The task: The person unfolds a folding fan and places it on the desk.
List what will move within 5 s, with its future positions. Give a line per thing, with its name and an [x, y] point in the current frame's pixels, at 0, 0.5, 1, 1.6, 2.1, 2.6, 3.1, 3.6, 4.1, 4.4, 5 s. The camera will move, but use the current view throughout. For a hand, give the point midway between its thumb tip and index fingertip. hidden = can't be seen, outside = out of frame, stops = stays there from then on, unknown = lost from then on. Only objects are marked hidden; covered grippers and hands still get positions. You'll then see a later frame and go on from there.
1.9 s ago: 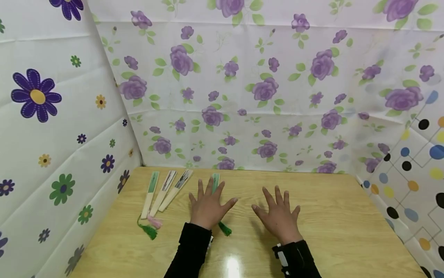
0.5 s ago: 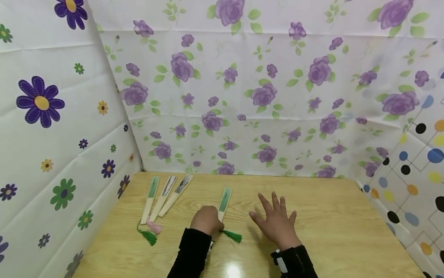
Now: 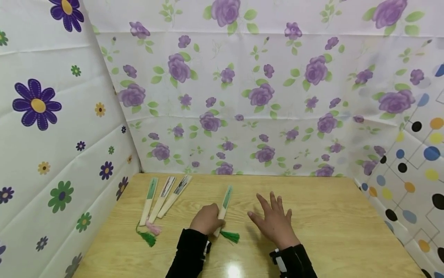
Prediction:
green folding fan with green tassel: [223, 210] [244, 198] [249, 201] [246, 202] [245, 203] [244, 203] [245, 202] [245, 200] [244, 200] stops
left hand: [219, 219] [239, 209] [244, 212] [245, 207] [243, 201] [241, 203] [243, 201] [241, 200] [240, 199] [238, 198] [236, 197]
right hand: [250, 201] [250, 187] [248, 190] [245, 194] [244, 195] [245, 196] [246, 196] [246, 196] [246, 196] stops

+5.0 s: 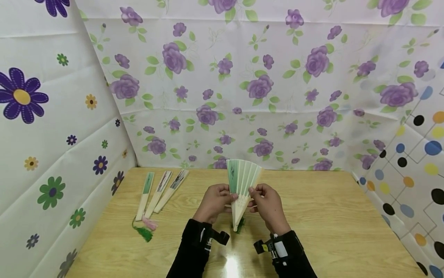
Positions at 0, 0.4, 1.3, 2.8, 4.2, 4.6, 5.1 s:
green folding fan with green tassel: [242, 192] [242, 190] [241, 188] [240, 182] [240, 177] stops
left hand: [234, 192] [233, 190] [229, 186] [223, 187] [222, 183] stops
right hand: [247, 189] [249, 188] [251, 187] [256, 186] [259, 185] stops

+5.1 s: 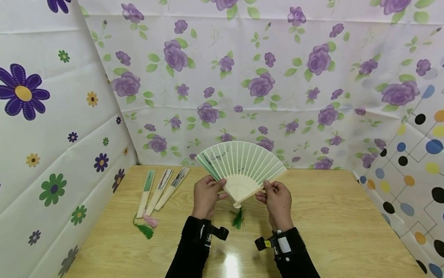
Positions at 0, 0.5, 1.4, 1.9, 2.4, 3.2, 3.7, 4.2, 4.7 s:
green folding fan with green tassel: [241, 173] [241, 171] [240, 167] [240, 166] [241, 164] [241, 162] [243, 160] [244, 158] [247, 158]
right hand: [262, 182] [263, 183] [265, 182] [265, 182] [267, 182] [268, 182] [270, 182] [273, 182] [276, 183]

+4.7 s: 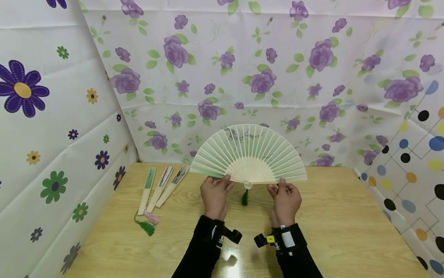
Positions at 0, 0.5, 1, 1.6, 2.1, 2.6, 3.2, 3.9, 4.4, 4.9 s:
green folding fan with green tassel: [248, 155] [286, 166] [332, 186] [334, 189] stops
white folding fan painted with blossoms and birds: [173, 186] [173, 186] [173, 186] [173, 186] [173, 186] [173, 186] [173, 186] [187, 186] [193, 193] [240, 197]
left hand: [226, 175] [258, 175] [298, 182] [301, 182] [306, 186] [283, 179] [191, 177] [183, 194] [194, 195] [239, 193]
right hand: [277, 180] [310, 191] [351, 208] [356, 213] [359, 217] unknown

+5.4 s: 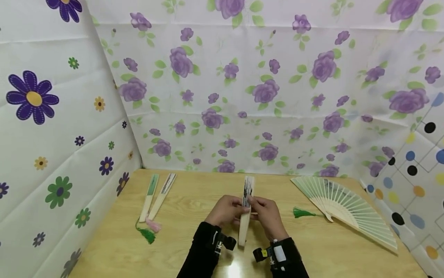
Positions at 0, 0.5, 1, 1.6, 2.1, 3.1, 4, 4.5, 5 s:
white folding fan painted with blossoms and birds: [246, 209] [247, 207] [248, 204] [248, 201] [248, 199] [249, 197] [247, 194] stops
left hand: [246, 209] [244, 208] [242, 203] [242, 200] [239, 197] [238, 195] [235, 192] stops
right hand: [244, 197] [246, 199] [250, 196] [251, 195] [254, 195] [256, 194] [259, 194] [261, 194] [262, 193]

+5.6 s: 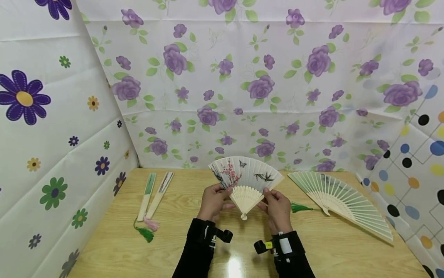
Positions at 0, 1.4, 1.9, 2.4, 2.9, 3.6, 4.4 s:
white folding fan painted with blossoms and birds: [246, 186] [247, 183] [247, 182] [248, 180] [248, 178] [249, 177] [249, 175]
right hand: [261, 188] [265, 187] [266, 187] [267, 187] [269, 189] [270, 188] [273, 189]

